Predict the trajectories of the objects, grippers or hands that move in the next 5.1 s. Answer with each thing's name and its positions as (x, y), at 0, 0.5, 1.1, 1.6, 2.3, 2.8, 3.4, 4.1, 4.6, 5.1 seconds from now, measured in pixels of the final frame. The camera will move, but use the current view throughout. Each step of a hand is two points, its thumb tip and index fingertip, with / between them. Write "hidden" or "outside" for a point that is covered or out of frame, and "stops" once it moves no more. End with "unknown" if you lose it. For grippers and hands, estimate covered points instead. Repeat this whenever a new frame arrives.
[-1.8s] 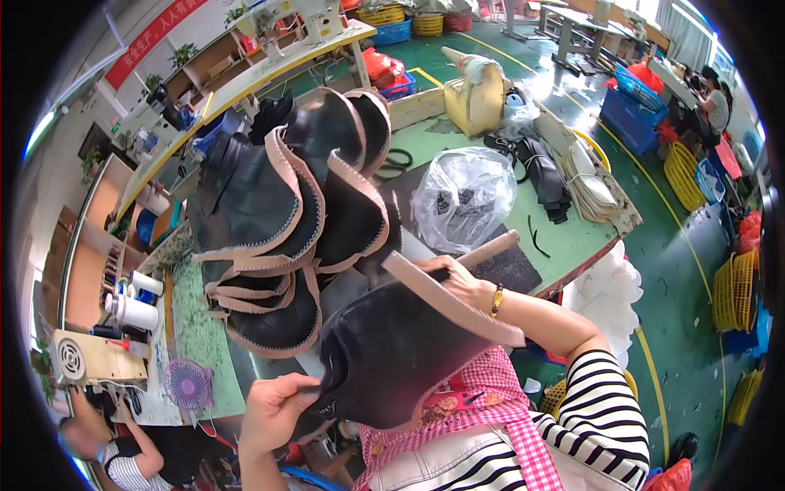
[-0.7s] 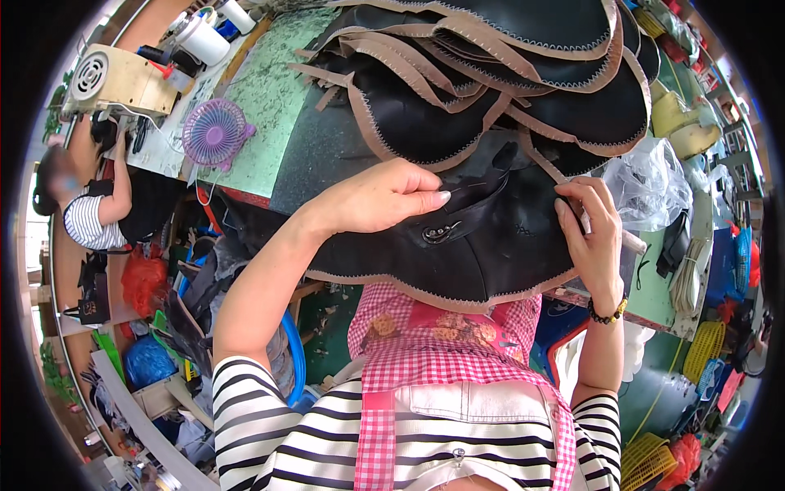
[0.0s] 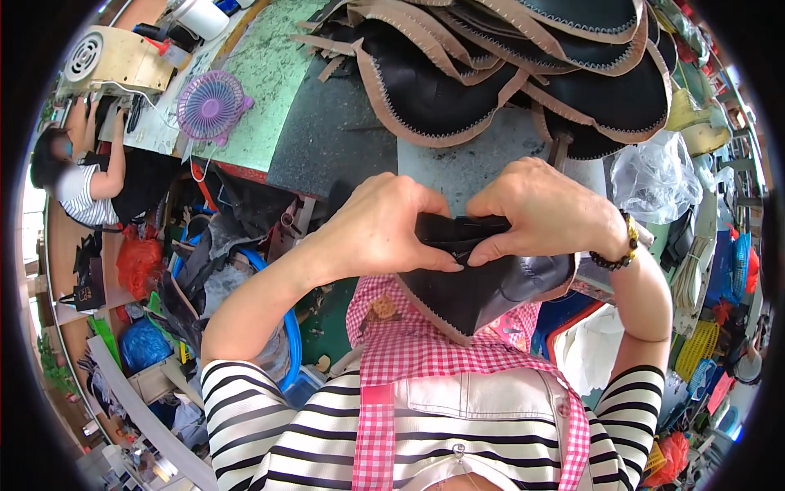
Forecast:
black leather shoe upper with tan trim: (478, 273) (474, 307) (487, 323) (426, 364) (313, 7) (315, 0) stops
tied bundle of black strips: (678, 236) (678, 236) (678, 236) (678, 236) (678, 236) (678, 236) (678, 236) (705, 216) (517, 107) (382, 111)
left hand: (439, 268)/(428, 236) (445, 302)/(445, 274) (420, 305)/(433, 252) (385, 340)/(384, 307) (285, 38)/(287, 30) (439, 188)/(446, 131) (381, 151)/(372, 132) (375, 149)/(366, 134) (476, 97)/(477, 59) (370, 100)/(384, 79)
right hand: (482, 258)/(487, 225) (476, 292)/(476, 270) (493, 299)/(483, 284) (515, 294)/(498, 226) (570, 240)/(573, 216) (534, 271)/(561, 213) (539, 270)/(563, 230) (708, 258)/(708, 239) (562, 184)/(569, 121) (431, 131)/(419, 75)

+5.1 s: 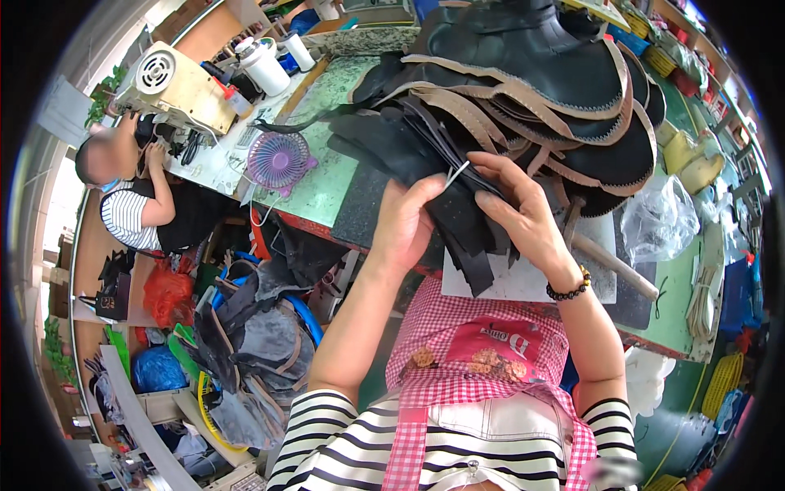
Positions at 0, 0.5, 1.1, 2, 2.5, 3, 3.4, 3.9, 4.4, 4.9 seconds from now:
tied bundle of black strips: (442, 184) (438, 181) (374, 209) (377, 244) (399, 258) (404, 261) (379, 304) (602, 284) (582, 291) (591, 287)
clear plastic bag with small dark parts: (659, 218) (659, 218) (649, 221) (673, 170) stops
wooden-handled hammer: (601, 258) (601, 258) (601, 258) (601, 258) (652, 246) (661, 209) stops
white rectangular work board: (527, 270) (527, 270) (527, 270) (527, 270) (527, 270) (565, 239) (572, 283) (612, 364) (658, 341) (678, 309)
left hand: (435, 175)/(444, 158) (448, 207)/(455, 198) (359, 189)/(382, 160) (367, 221)/(389, 201) (395, 238)/(412, 227) (398, 250)/(417, 241) (374, 293)/(394, 275) (597, 319)/(608, 283) (588, 326)/(592, 308) (610, 325)/(608, 310)
right hand: (480, 201)/(471, 157) (550, 232)/(551, 200) (612, 251)/(646, 185) (627, 259)/(637, 244) (651, 268)/(664, 269) (610, 252)/(619, 243) (583, 328)/(597, 314) (605, 425)/(602, 413) (651, 399)/(649, 386) (635, 357)/(648, 347)

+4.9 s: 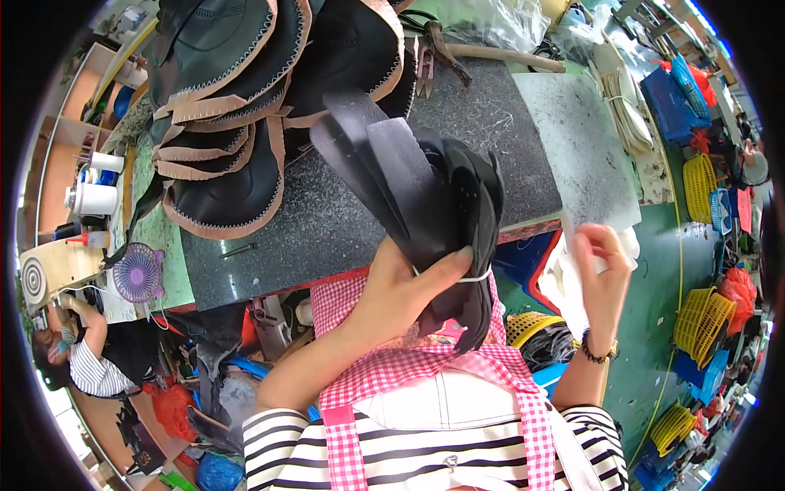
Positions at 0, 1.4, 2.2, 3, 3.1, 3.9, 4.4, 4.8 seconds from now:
tied bundle of black strips: (429, 215) (498, 186) (516, 196) (562, 107) (560, 109) (519, 104) (532, 118) (532, 118)
loose handful of black strips: hidden hidden (609, 154) (643, 77) (644, 82) (584, 122) (427, 196) (389, 211)
left hand: (468, 257)/(467, 231) (195, 239)/(197, 227) (521, 227)/(510, 134) (550, 124)/(536, 90) (554, 129)/(537, 96) (514, 105)/(492, 91) (424, 203)/(435, 203) (375, 220)/(377, 215)
right hand: (558, 246)/(575, 221) (514, 199)/(499, 178) (544, 169)/(511, 158) (596, 77)/(583, 57) (593, 77)/(581, 59) (590, 126)/(550, 112) (453, 213)/(437, 222) (424, 208)/(432, 212)

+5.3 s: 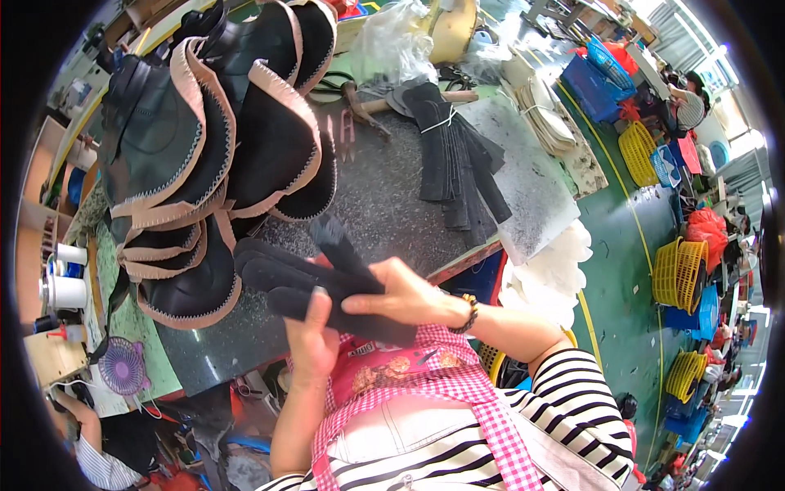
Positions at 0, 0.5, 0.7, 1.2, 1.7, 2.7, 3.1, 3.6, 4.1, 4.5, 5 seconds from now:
tied bundle of black strips: (451, 153) (449, 144) (474, 144) (480, 139) (480, 148) (476, 140) stops
loose handful of black strips: (319, 285) (352, 227) (354, 231) (371, 227) (435, 195) (450, 173) (350, 250) (354, 253) (342, 251) (333, 250) (346, 252)
left hand: (318, 287)/(312, 265) (378, 247)/(379, 236) (380, 248)/(378, 233) (398, 240)/(397, 229) (456, 198)/(453, 189) (458, 155)/(469, 157) (372, 257)/(363, 225) (349, 267)/(333, 236) (372, 296)/(367, 268) (371, 298)/(369, 274) (370, 296)/(366, 275)
right hand: (345, 309)/(341, 297) (442, 173)/(466, 158) (476, 165)/(492, 149) (491, 169)/(495, 145) (502, 143)/(502, 138) (544, 147)/(536, 117) (385, 216)/(384, 204) (413, 246)/(415, 211) (388, 257)/(378, 222) (380, 267)/(373, 235) (380, 230)/(373, 208)

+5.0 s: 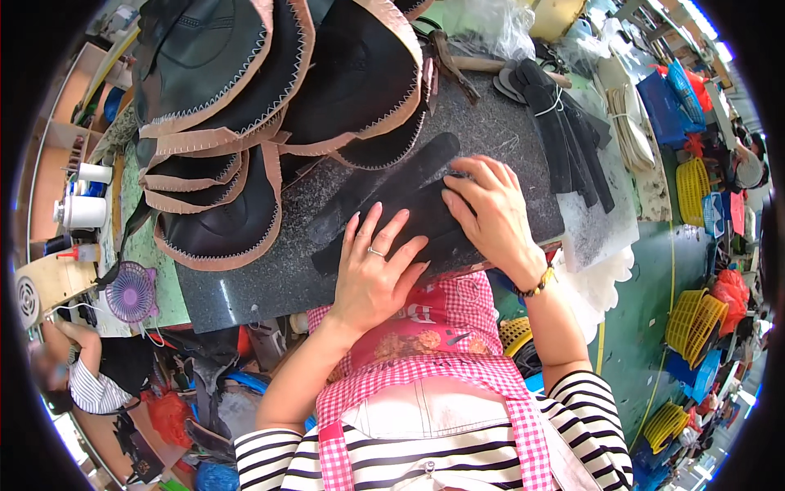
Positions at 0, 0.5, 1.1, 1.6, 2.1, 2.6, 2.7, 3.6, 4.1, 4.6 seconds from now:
loose handful of black strips: (405, 211) (396, 218) (429, 187) (399, 203) (399, 203) (399, 203) (399, 203) (420, 215) (417, 215) (425, 214)
yellow glue container: (554, 17) (554, 17) (554, 17) (554, 17) (554, 17) (554, 17) (554, 17) (558, 15) (546, 22) (563, 45)
cream thread cone cover: outside outside outside outside outside outside outside outside (589, 13) (604, 50)
left hand: (419, 265)/(421, 242) (417, 263)/(420, 238) (403, 263)/(381, 218) (526, 217)/(549, 179) (558, 181)/(559, 136) (575, 213)/(583, 201) (520, 192)/(531, 198) (392, 257)/(387, 234) (390, 259)/(384, 237) (399, 258)/(390, 230)
right hand: (448, 197)/(447, 172) (399, 155)/(399, 135) (399, 240)/(400, 228) (562, 135)/(576, 128) (577, 150)/(581, 150) (563, 224)/(551, 217) (520, 238)/(505, 231) (544, 1)/outside (565, 54)/(598, 46) (574, 47)/(585, 29)

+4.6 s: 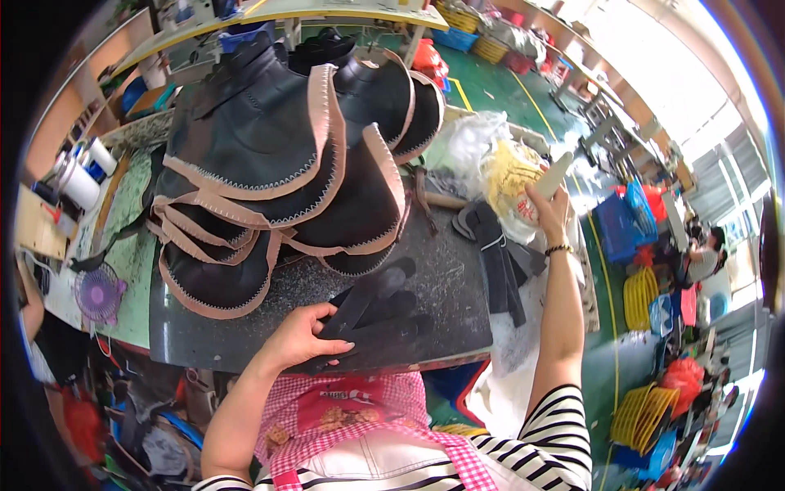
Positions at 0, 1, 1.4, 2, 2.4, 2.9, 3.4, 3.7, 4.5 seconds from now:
loose handful of black strips: (374, 317) (372, 318) (330, 328) (330, 328) (366, 315) (351, 321) (359, 318) (359, 320) (353, 323)
cream thread cone cover: (546, 187) (540, 238) (475, 301) (566, 291) stops
black glue brush: hidden hidden hidden (467, 329) (512, 309) (441, 304) (459, 335) (469, 318) (439, 297)
left hand: (348, 348)/(343, 325) (333, 336)/(321, 301) (437, 322)/(439, 307) (427, 348)/(428, 318) (363, 366)/(365, 326) (341, 359)/(344, 345) (336, 359)/(338, 347) (328, 364)/(323, 362) (329, 358)/(338, 339)
right hand: (522, 183)/(536, 165) (560, 212)/(538, 215) (495, 281)/(474, 280) (554, 287)/(583, 282) (510, 299)/(502, 293) (415, 309)/(416, 295) (448, 345)/(444, 332) (458, 314)/(459, 306) (431, 301)/(430, 291)

